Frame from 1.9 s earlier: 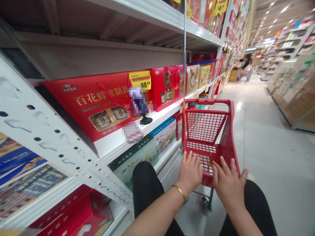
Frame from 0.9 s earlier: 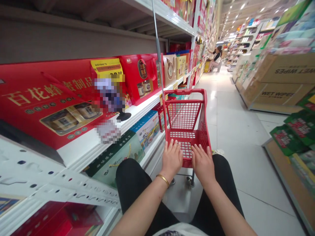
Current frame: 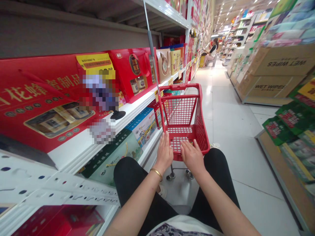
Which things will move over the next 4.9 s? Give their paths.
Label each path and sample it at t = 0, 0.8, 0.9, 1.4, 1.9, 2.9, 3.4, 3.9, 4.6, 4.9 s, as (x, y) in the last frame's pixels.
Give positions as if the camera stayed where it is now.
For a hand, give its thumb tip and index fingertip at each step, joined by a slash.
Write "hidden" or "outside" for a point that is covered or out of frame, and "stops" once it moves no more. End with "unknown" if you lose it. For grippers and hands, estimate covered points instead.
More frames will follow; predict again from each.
small red shopping cart: (183, 125) (184, 125) (184, 125) (184, 125) (184, 125) (182, 126) (180, 128) (176, 129) (177, 132) (178, 133)
left hand: (169, 147)/(168, 133) (180, 147)/(178, 137) (179, 148)/(177, 137) (185, 152)/(180, 137) (187, 154)/(181, 138) (177, 152)/(179, 150) (166, 150)/(169, 155) (175, 153)/(180, 150) (175, 164)/(174, 165) (168, 164)/(167, 166)
right hand: (182, 148)/(180, 142) (182, 149)/(179, 140) (180, 149)/(176, 141) (182, 150)/(179, 140) (187, 150)/(184, 140) (200, 151)/(196, 141) (194, 156)/(187, 146) (178, 157)/(173, 147) (181, 157)/(175, 148) (184, 158)/(176, 153)

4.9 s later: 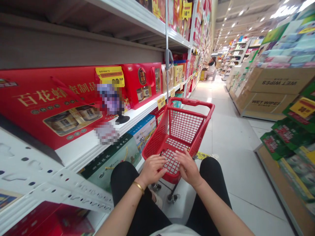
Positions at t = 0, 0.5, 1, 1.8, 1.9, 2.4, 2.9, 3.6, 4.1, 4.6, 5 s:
small red shopping cart: (177, 140) (180, 136) (177, 134) (177, 135) (176, 133) (185, 136) (191, 145) (192, 143) (188, 137) (191, 144) (190, 142)
left hand: (167, 169)/(165, 172) (182, 164)/(177, 155) (180, 167)/(174, 156) (178, 175)/(172, 161) (179, 179)/(171, 159) (173, 170)/(169, 157) (153, 154)/(158, 155) (163, 148)/(165, 146) (162, 151)/(160, 145) (158, 153)/(158, 148) (161, 155)/(161, 148)
right hand: (182, 164)/(175, 158) (176, 162)/(175, 153) (170, 157)/(171, 148) (175, 152)/(167, 143) (172, 152)/(165, 143) (171, 149)/(168, 144) (161, 154)/(163, 150) (172, 146)/(174, 134) (170, 145)/(170, 139) (165, 143)/(165, 133) (168, 135)/(169, 124)

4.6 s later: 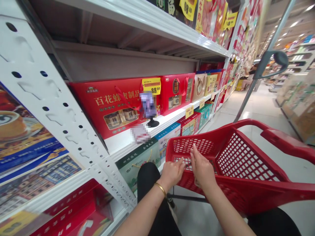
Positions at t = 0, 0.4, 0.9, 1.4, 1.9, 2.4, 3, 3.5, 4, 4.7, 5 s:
small red shopping cart: (226, 165) (226, 163) (224, 160) (223, 159) (221, 157) (216, 153) (221, 161) (221, 161) (215, 157) (209, 156) (210, 159)
left hand: (184, 164)/(184, 159) (187, 167)/(187, 159) (188, 169)/(187, 155) (187, 170)/(179, 152) (186, 168)/(179, 152) (191, 172)/(183, 171) (182, 172)/(176, 151) (184, 176)/(179, 153) (180, 175)/(176, 156) (177, 175)/(172, 162) (171, 174)/(170, 164)
right hand: (194, 156)/(194, 145) (200, 148)/(202, 137) (191, 165)/(195, 154) (194, 164)/(189, 157) (191, 159)/(190, 148) (200, 161)/(197, 149) (181, 165)/(177, 152) (182, 164)/(181, 156) (180, 163)/(178, 156) (177, 165)/(176, 160) (174, 170)/(173, 164)

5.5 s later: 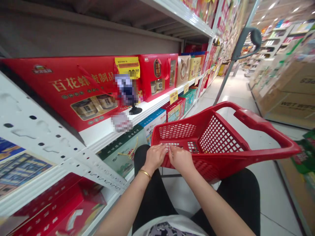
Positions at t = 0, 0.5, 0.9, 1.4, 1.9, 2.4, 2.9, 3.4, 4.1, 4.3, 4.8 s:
small red shopping cart: (207, 142) (218, 145) (213, 140) (216, 154) (212, 140) (209, 146) (213, 146) (212, 146) stops
left hand: (166, 149)/(168, 146) (173, 150)/(175, 144) (181, 147)/(180, 137) (175, 154)/(175, 145) (185, 157)/(180, 139) (175, 161)/(171, 143) (174, 153)/(171, 139) (174, 152)/(171, 138) (177, 146)/(176, 140) (175, 147)/(175, 141) (173, 146)/(174, 141)
right hand: (171, 150)/(171, 147) (190, 148)/(188, 144) (185, 147)/(183, 140) (182, 156)/(178, 142) (183, 148)/(184, 138) (177, 155)/(176, 147) (174, 152)/(175, 140) (185, 152)/(184, 142) (187, 151)/(185, 141) (179, 151)/(177, 142) (175, 151)/(172, 141)

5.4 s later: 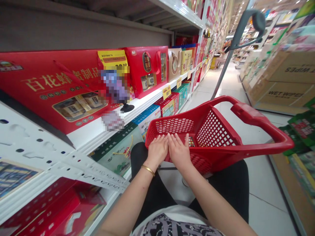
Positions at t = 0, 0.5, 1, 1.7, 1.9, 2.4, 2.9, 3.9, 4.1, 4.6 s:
left hand: (167, 141)/(168, 136) (169, 140)/(169, 136) (170, 140)/(170, 132) (171, 141)/(171, 133) (171, 141)/(171, 133) (170, 141)/(171, 133) (168, 140)/(169, 133) (181, 140)/(181, 133) stops
right hand: (171, 145)/(168, 135) (173, 144)/(171, 134) (173, 142)/(173, 134) (174, 142)/(174, 133) (176, 143)/(175, 133) (189, 143)/(187, 132) (190, 143)/(187, 133) (187, 142)/(185, 132) (191, 140)/(191, 132) (206, 142)/(206, 131)

